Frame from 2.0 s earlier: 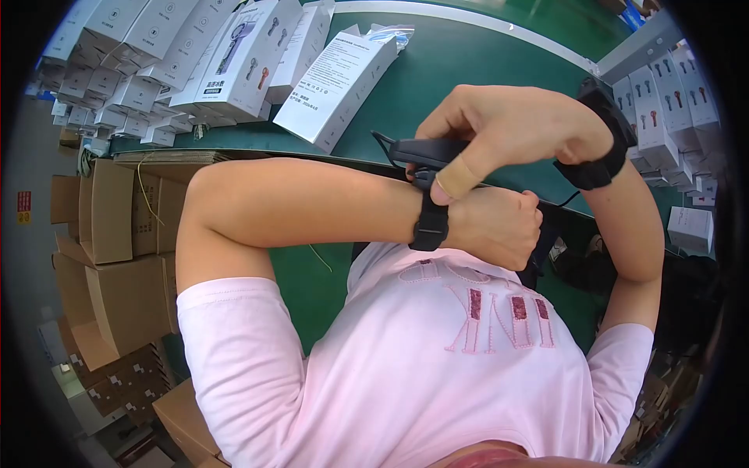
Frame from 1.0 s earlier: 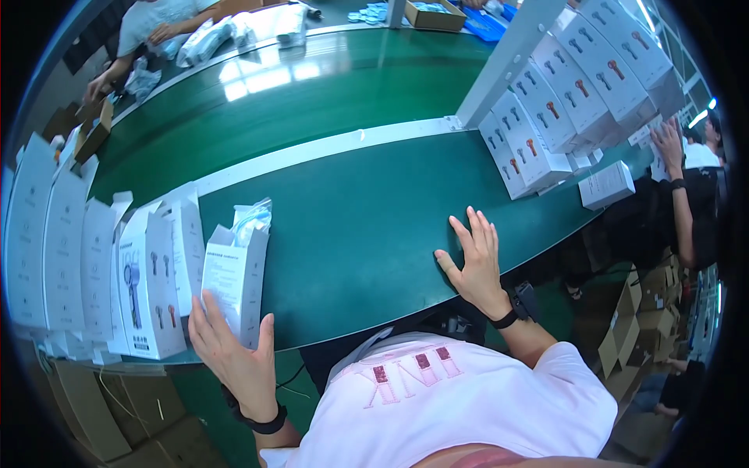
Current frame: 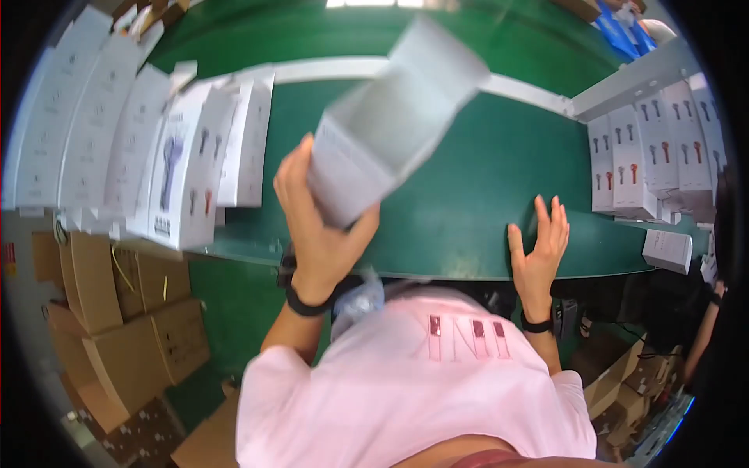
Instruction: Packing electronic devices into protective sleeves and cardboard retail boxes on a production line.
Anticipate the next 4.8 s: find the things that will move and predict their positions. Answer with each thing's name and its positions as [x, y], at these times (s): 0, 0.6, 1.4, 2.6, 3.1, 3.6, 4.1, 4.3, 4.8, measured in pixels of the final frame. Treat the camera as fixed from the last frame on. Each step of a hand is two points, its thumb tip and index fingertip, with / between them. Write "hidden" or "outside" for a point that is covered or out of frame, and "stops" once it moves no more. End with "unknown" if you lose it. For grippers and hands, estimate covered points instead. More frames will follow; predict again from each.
white retail box: [377, 140] [367, 150] [300, 164] stops
small clear accessory bag: [358, 298] [374, 274] [430, 323] [362, 106] stops
left hand: [367, 201]/[309, 141] [331, 179]/[314, 130] [405, 328]/[424, 330] [406, 251]/[412, 229] [383, 242]/[377, 221] [392, 239]/[382, 223] [394, 251]/[384, 235] [395, 247]/[387, 230] [406, 230]/[402, 212]
right hand: [512, 225]/[538, 193] [419, 251]/[418, 202] [479, 294]/[460, 243] [491, 213]/[510, 174] [488, 227]/[508, 192] [491, 231]/[511, 195] [496, 236]/[514, 199] [496, 234]/[515, 196] [499, 220]/[516, 186]

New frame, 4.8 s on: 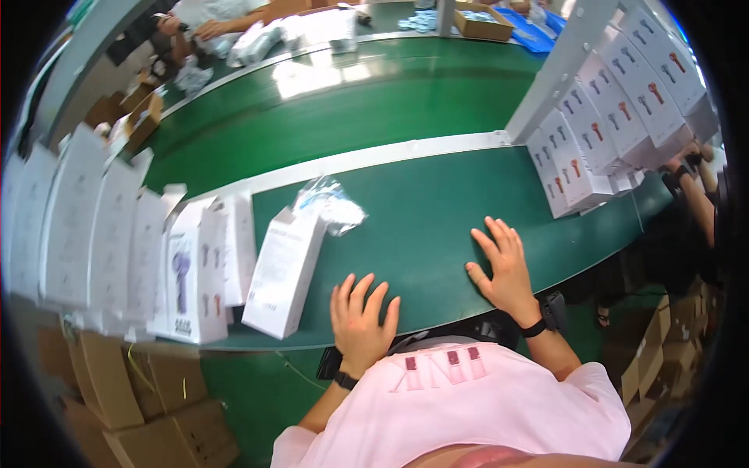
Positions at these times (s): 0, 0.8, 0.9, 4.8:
left hand: [392, 301]/[384, 287] [376, 297]/[369, 285] [376, 296]/[368, 284] [390, 337]/[381, 326]
right hand: [472, 267]/[477, 232] [460, 264]/[471, 232] [461, 264]/[472, 232] [479, 60]/[491, 51]

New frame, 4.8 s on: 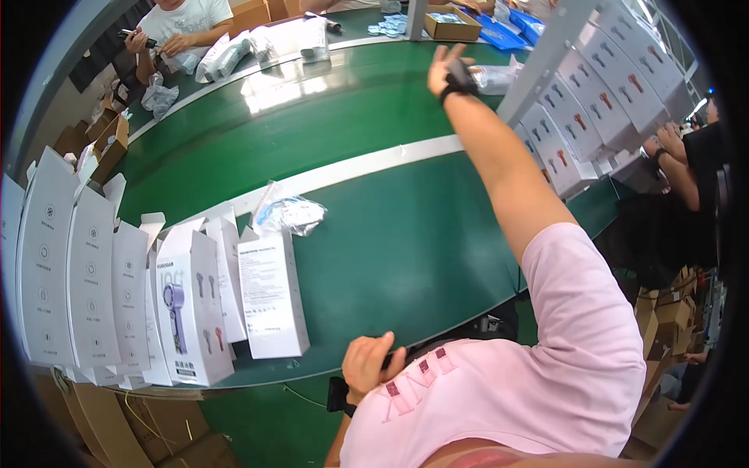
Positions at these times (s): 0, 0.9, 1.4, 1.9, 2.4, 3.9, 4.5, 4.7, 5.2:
white retail box: [273, 292] [273, 292] [273, 292] [273, 292] [273, 292] [365, 330] [332, 289] [334, 293] [357, 301]
small clear accessory bag: [288, 214] [288, 214] [288, 214] [288, 214] [288, 214] [288, 214] [403, 224] [420, 204] [334, 275]
blue fan in bubble sleeve: [494, 78] [337, 308] [430, 301] [409, 324] [358, 376] [366, 200] [334, 294] [339, 299] hidden
left hand: [398, 345]/[390, 335] [388, 355]/[373, 297] [423, 349]/[392, 307] [409, 386]/[384, 317] [383, 407]/[425, 320] [310, 268]/[311, 290] [282, 315]/[262, 267] [323, 319]/[282, 251] [333, 319]/[287, 253]
right hand: [446, 62]/[458, 53] [463, 346]/[457, 318] [468, 333]/[470, 322] [449, 362]/[453, 336] [411, 443]/[381, 391] [361, 119]/[335, 130] [408, 230]/[410, 194] [425, 210]/[422, 202] [381, 293]/[344, 299]

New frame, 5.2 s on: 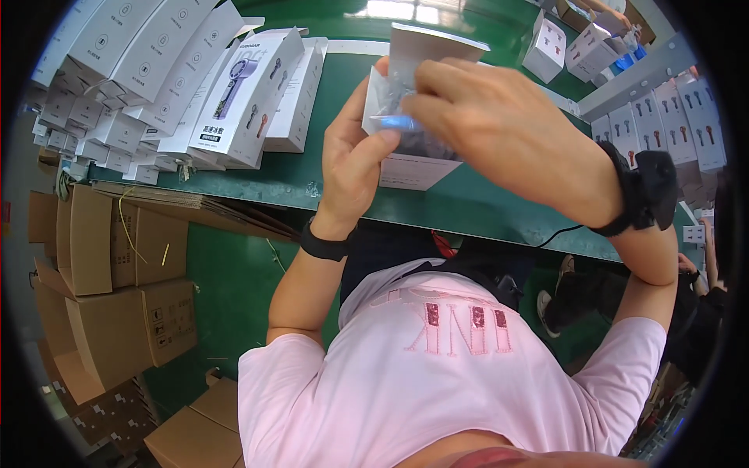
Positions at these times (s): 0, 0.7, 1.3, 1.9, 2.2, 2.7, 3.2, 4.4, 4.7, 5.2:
white retail box: [415, 140] [413, 137] [428, 121] [423, 125] [424, 122] [597, 240] [670, 210] stops
small clear accessory bag: [400, 122] [417, 138] [435, 136] hidden hidden hidden hidden hidden hidden hidden
white retail box: hidden hidden hidden hidden hidden [512, 22] [462, 16] [321, 100] stops
blue fan in bubble sleeve: hidden hidden hidden hidden hidden [558, 57] [558, 57] [558, 57] [536, 50] [485, 152]
left hand: [391, 131]/[378, 65] [398, 144]/[364, 74] [410, 153]/[397, 100] [416, 157]/[394, 83] [409, 163]/[393, 85] [514, 86]/[463, 1] [459, 42]/[429, 3] [343, 161]/[335, 126] [399, 183]/[384, 123] [402, 156]/[424, 133]
right hand: [451, 118]/[420, 98] [419, 148]/[447, 142] [513, 67]/[491, 33] [443, 138]/[417, 111] [444, 165]/[412, 130] [630, 244]/[633, 204] [654, 237]/[658, 242] [452, 22]/outside [545, 68]/[555, 59] [584, 165]/[616, 92]

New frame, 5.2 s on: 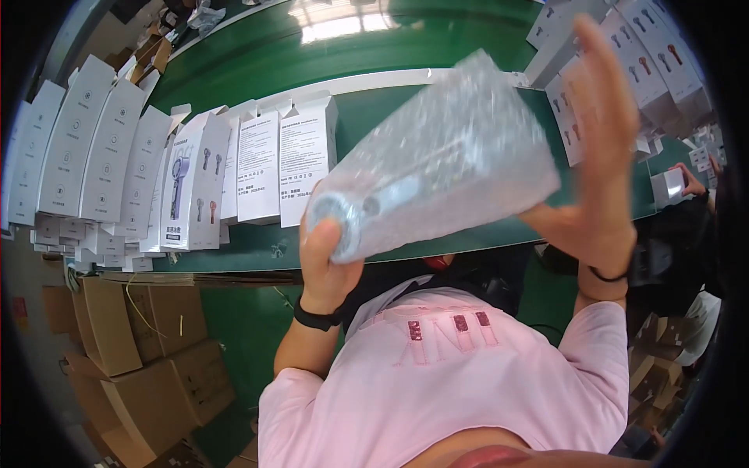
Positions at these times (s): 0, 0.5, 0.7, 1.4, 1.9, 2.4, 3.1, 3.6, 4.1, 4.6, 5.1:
blue fan in bubble sleeve: [427, 170] [394, 183] [375, 144] [367, 157] outside outside hidden hidden hidden hidden hidden
white retail box: [548, 26] [548, 26] [548, 26] [548, 26] [548, 26] [548, 26] outside [328, 233] [224, 142] [231, 135] [231, 135]
blue fan in bubble sleeve: hidden hidden hidden hidden hidden [490, 20] [490, 20] [490, 20] [490, 20] [482, 24] [388, 186]
left hand: [323, 214]/[355, 173] [314, 229]/[332, 174] [332, 193]/[387, 172] [303, 206]/[361, 182] [354, 270]/[342, 263] [351, 270]/[344, 268] [350, 267]/[311, 244] [356, 240]/[277, 210] [350, 280]/[321, 267] [346, 304]/[317, 201] [388, 273]/[357, 194]
right hand: [518, 167]/[523, 71] [441, 205]/[448, 122] [406, 201]/[425, 122] [362, 196]/[345, 97] outside outside [470, 30]/[467, 15] [413, 250]/[383, 219] [243, 83]/[263, 35] [486, 43]/[489, 17] [522, 172]/[506, 116]

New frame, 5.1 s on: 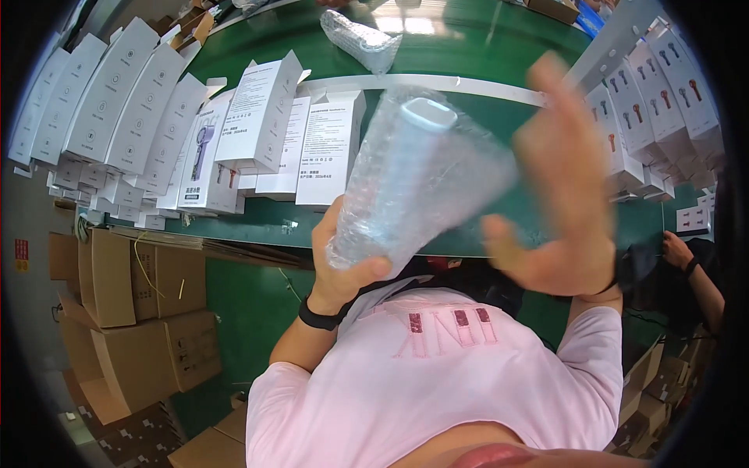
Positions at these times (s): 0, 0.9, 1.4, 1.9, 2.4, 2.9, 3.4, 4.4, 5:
blue fan in bubble sleeve: [404, 181] [300, 180] [345, 184] [303, 53] outside [295, 51] [314, 41] hidden hidden
grey fan in bubble sleeve: [362, 41] [345, 45] [494, 125] [510, 131] [510, 131] [510, 131] [510, 131] [510, 131] [506, 125]
left hand: [387, 264]/[373, 183] [319, 251]/[260, 212] [341, 270]/[305, 198] [343, 264]/[276, 188] [340, 256]/[324, 237] [343, 149]/[277, 103] [345, 41]/[342, 22] [367, 229]/[357, 198] [442, 216]/[421, 157]
right hand: [530, 185]/[518, 124] [354, 53]/[365, 36] [499, 145]/[509, 89] [366, 18]/[364, 16] outside [345, 76]/[305, 31] [388, 75]/[365, 21] outside [517, 151]/[511, 126]

